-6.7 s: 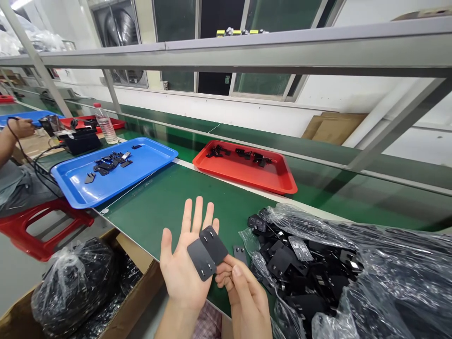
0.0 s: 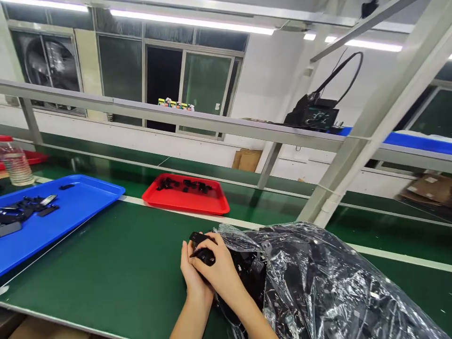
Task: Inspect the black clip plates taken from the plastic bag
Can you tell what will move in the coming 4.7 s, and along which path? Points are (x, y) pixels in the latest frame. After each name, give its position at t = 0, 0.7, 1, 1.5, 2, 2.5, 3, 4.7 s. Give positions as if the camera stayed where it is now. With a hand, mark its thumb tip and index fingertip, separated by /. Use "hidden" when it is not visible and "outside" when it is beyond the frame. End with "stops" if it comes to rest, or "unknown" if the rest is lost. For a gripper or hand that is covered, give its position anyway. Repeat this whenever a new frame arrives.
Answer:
handful of black clip plates: (202, 250) (186, 253) (177, 256) (131, 282) (130, 284) (123, 283) (124, 285) (153, 256)
black clip plate: hidden hidden (222, 264) (191, 289) (182, 296) (185, 290) (199, 286) (42, 204)
left hand: (189, 242)/(199, 233) (177, 242)/(188, 238) (166, 243)/(178, 239) (120, 271)/(135, 257) (118, 272)/(131, 258) (111, 272)/(125, 258) (110, 274)/(125, 260) (132, 256)/(146, 248)
right hand: (196, 260)/(196, 253) (194, 247)/(191, 237) (226, 255)/(223, 245) (204, 280)/(188, 267) (190, 293)/(185, 290) (187, 293)/(183, 286) (202, 298)/(198, 283) (81, 201)/(86, 195)

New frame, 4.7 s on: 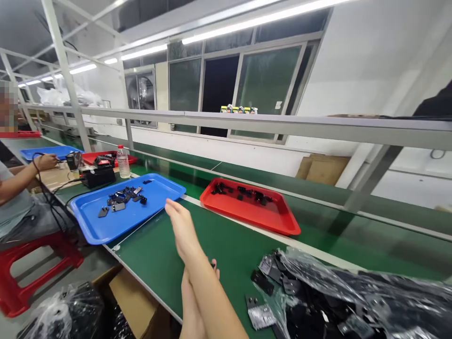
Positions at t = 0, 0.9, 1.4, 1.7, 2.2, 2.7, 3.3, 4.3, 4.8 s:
handful of black clip plates: (213, 267) (220, 298) (206, 293) (208, 294) (215, 300) (221, 310) (224, 311) (203, 283) (202, 284)
black clip plate: hidden (227, 257) (235, 281) (227, 280) (226, 278) (227, 281) (239, 286) (204, 203) (150, 191)
left hand: (195, 260)/(206, 257) (217, 268)/(217, 260) (205, 273)/(205, 257) (206, 274)/(207, 259) (216, 274)/(217, 261) (228, 278)/(221, 268) (224, 276)/(230, 263) (200, 260)/(202, 252) (199, 254)/(203, 260)
right hand: (165, 202)/(166, 197) (246, 241)/(245, 263) (275, 266)/(267, 279) (261, 268)/(258, 284) (256, 271)/(245, 269) (256, 268)/(246, 267) (253, 286)/(251, 271) (204, 203)/(204, 195) (197, 264)/(189, 257)

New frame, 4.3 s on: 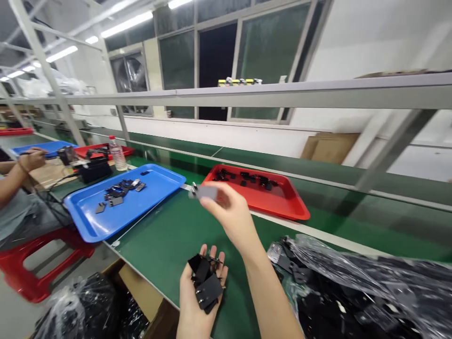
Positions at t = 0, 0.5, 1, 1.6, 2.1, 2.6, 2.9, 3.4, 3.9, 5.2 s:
handful of black clip plates: (206, 280) (205, 283) (231, 302) (229, 300) (226, 300) (225, 300) (220, 297) (218, 296) (218, 293) (231, 298)
black clip plate: (206, 192) (147, 184) (147, 184) (147, 184) (147, 184) (147, 184) (147, 184) (147, 184) (147, 184) hidden
black clip plate: hidden (198, 256) (230, 253) (276, 263) (282, 278) (276, 279) (271, 282) (269, 283) (222, 217) hidden
left hand: (201, 257)/(204, 246) (201, 250)/(205, 256) (225, 262)/(232, 259) (229, 269)/(229, 259) (226, 272)/(225, 259) (225, 271)/(225, 259) (220, 272)/(221, 258) (219, 272)/(219, 258) (218, 267)/(219, 259) (234, 272)/(230, 260)
right hand: (201, 196)/(202, 186) (198, 263)/(189, 254) (235, 243)/(232, 254) (278, 278)/(278, 275) (287, 288)/(278, 263) (283, 291)/(275, 270) (278, 295)/(270, 273) (274, 298)/(267, 271) (221, 220)/(218, 203) (268, 258)/(256, 253)

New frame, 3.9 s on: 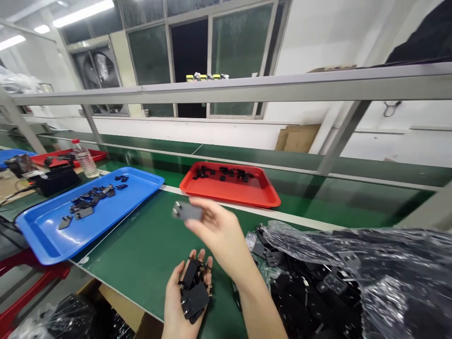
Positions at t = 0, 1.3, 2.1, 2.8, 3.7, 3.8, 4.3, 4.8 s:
handful of black clip plates: (194, 287) (207, 290) (202, 293) (200, 293) (199, 297) (194, 293) (185, 281) (198, 294)
black clip plate: hidden (233, 253) (261, 270) (260, 274) (179, 218) (144, 182) hidden hidden
black clip plate: hidden hidden hidden hidden hidden hidden (179, 238) (206, 253)
left hand: (193, 261)/(195, 253) (208, 264)/(207, 252) (204, 271)/(203, 255) (199, 270)/(201, 254) (201, 268)/(200, 267) (197, 264)/(197, 267) (184, 253)/(188, 247) (198, 262)/(199, 251)
right hand: (186, 214)/(185, 198) (236, 245)/(229, 242) (268, 283)/(280, 253) (266, 287)/(284, 253) (182, 222)/(187, 196) (144, 187)/(149, 168) (182, 246)/(177, 245) (215, 255)/(212, 256)

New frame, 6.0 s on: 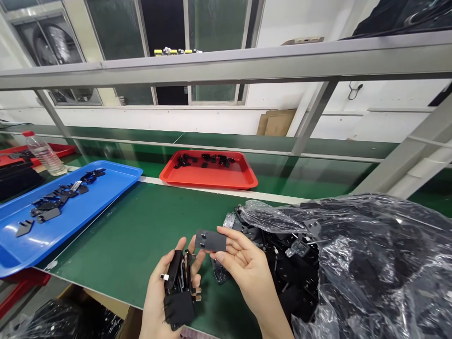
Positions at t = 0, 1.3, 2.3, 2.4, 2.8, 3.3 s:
handful of black clip plates: (180, 289) (194, 281) (184, 280) (184, 281) (182, 280) (153, 270)
black clip plate: hidden (198, 258) (221, 257) (220, 258) (217, 259) (124, 181)
left hand: (183, 253)/(179, 238) (192, 249)/(192, 237) (186, 254)/(184, 239) (185, 254)/(183, 239) (182, 252)/(181, 239) (149, 248)/(149, 236)
right hand: (214, 247)/(214, 229) (204, 249)/(200, 256) (224, 274)/(226, 247) (224, 275)/(226, 248) (223, 272)/(224, 249) (114, 188)/(130, 173)

